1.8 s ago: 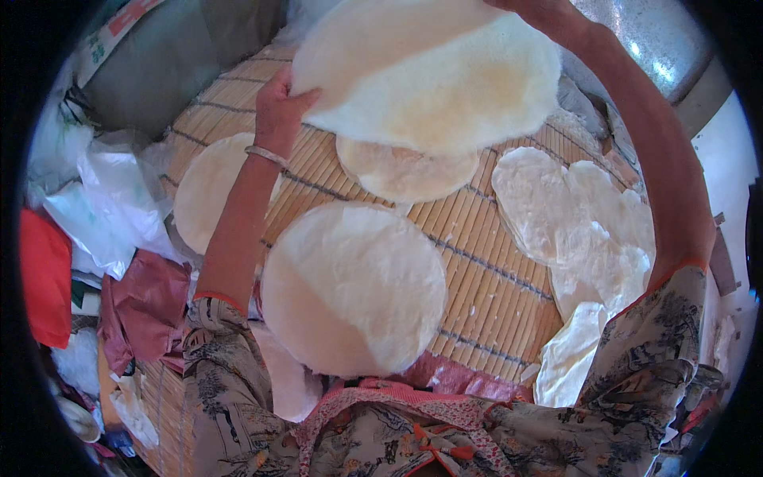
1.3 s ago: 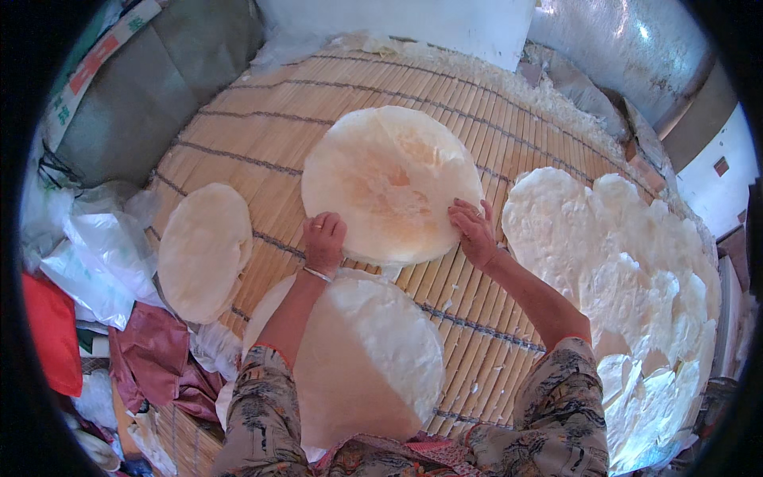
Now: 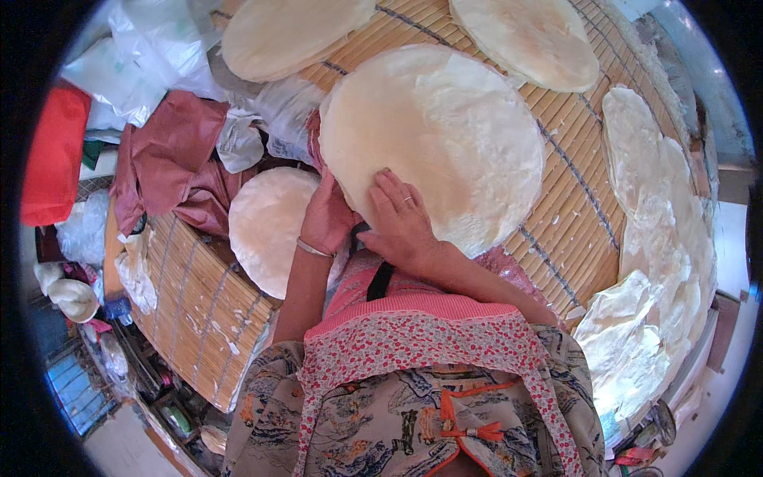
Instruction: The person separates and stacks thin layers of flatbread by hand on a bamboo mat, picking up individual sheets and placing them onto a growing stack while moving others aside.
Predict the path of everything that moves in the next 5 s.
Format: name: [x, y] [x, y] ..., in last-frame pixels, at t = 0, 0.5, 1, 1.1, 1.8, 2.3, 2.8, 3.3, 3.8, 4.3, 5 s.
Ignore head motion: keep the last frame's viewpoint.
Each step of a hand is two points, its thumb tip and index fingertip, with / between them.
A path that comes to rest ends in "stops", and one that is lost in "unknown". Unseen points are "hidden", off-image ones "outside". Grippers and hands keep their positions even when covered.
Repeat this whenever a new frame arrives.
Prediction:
thin pale flatbread sheet: [434, 147] [444, 144] [628, 89] [655, 87] hidden hidden hidden hidden hidden hidden hidden
thin pale flatbread sheet: hidden hidden hidden hidden [451, 144] [461, 140] [587, 115] [628, 86] [446, 78] hidden hidden
left hand: [329, 169]/[354, 159] [348, 168]/[357, 150] [362, 172]/[358, 155] [364, 170]/[361, 153] [358, 157]/[366, 138] [368, 167]/[367, 145] [355, 176]/[350, 148] [356, 175]/[354, 154] [344, 152]/[355, 137] [339, 158]/[352, 145] [363, 167]/[365, 144]
right hand: [369, 234]/[377, 189] [421, 194]/[422, 182] [708, 128]/[700, 112] unknown

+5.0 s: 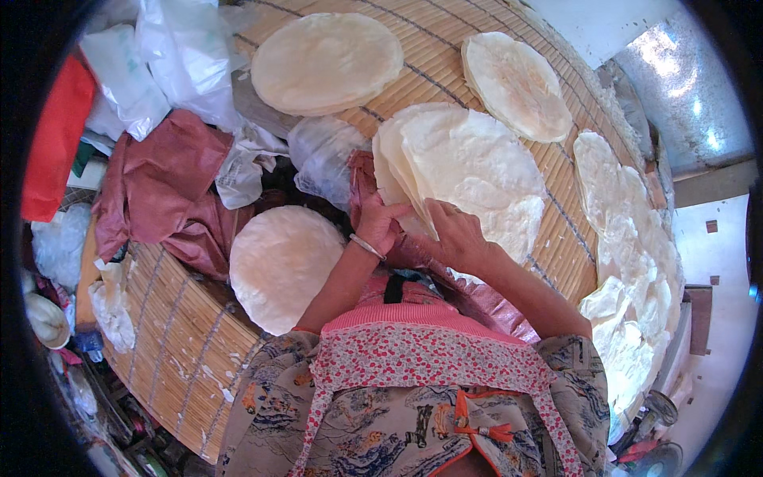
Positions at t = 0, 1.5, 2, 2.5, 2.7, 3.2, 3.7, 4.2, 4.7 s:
large stack of pale flatbreads: [459, 185] [449, 184] [452, 181] [470, 169] [447, 184] [246, 211] [287, 261] [282, 261] [287, 268]
left hand: [409, 203]/[407, 184] [375, 191]/[382, 182] [375, 189]/[388, 183] [388, 194]/[413, 192] [417, 221]/[433, 220] [237, 287]/[245, 265] [259, 303]/[259, 301] [261, 310]/[260, 309] [260, 316]/[261, 316]
right hand: [418, 234]/[434, 205] [404, 225]/[419, 211] [390, 203]/[398, 198] [420, 191]/[423, 174] [424, 168]/[420, 152] [245, 161]/[238, 148] [340, 243]/[342, 241] [283, 204]/[279, 191] [249, 222]/[256, 218]

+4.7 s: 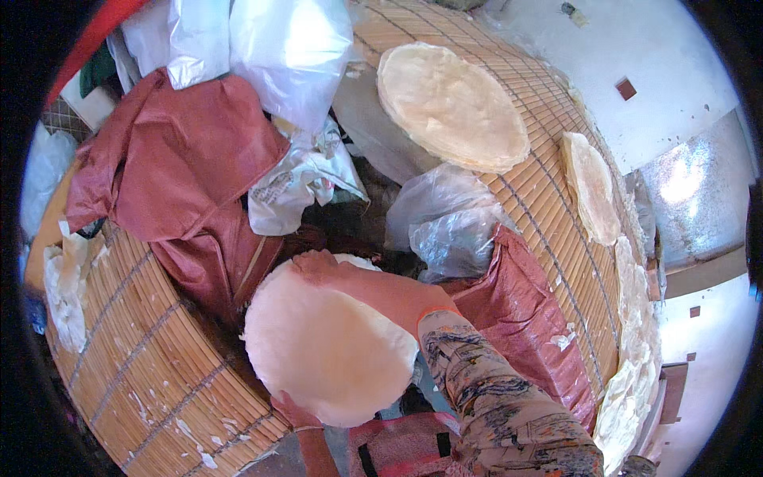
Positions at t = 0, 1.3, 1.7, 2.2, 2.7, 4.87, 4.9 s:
stack of cream flatbreads: [452, 107] [463, 82] [435, 159] [336, 350] [338, 340] [602, 280] [602, 280]
stack of browned flatbreads: [591, 187] [591, 187] [591, 187] [591, 187] [591, 187] [598, 203] [600, 205]
left hand: [282, 392]/[275, 388] [360, 408]/[347, 402] [369, 372]/[369, 357] [298, 407]/[291, 390] [300, 403]/[293, 394] [589, 185]/[581, 176] [592, 188]/[584, 178]
right hand: [293, 269]/[300, 264] [496, 115]/[492, 113] [491, 54]/[464, 20] [400, 274]/[397, 267] [363, 269]/[364, 255] [600, 245]/[611, 224] [601, 245]/[613, 223]

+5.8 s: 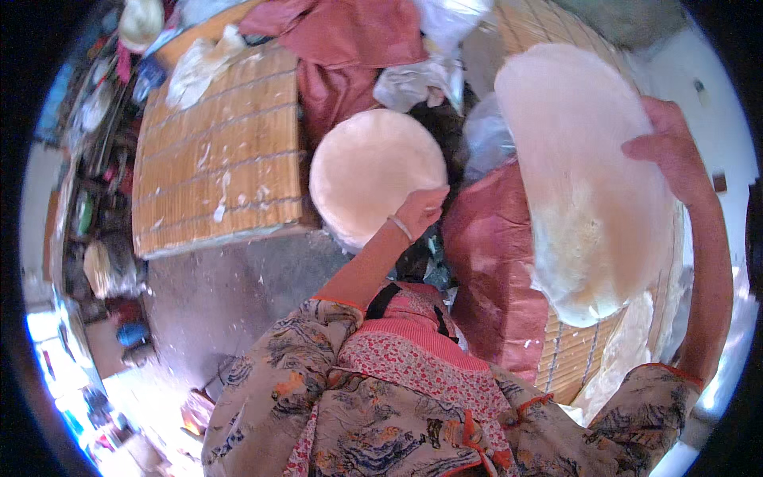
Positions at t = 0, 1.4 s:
stack of browned flatbreads: [584, 179] [357, 173]
left hand: [445, 187]/[447, 192] [339, 225]/[326, 234]
right hand: [635, 153]/[630, 116] [407, 106]/[409, 113]

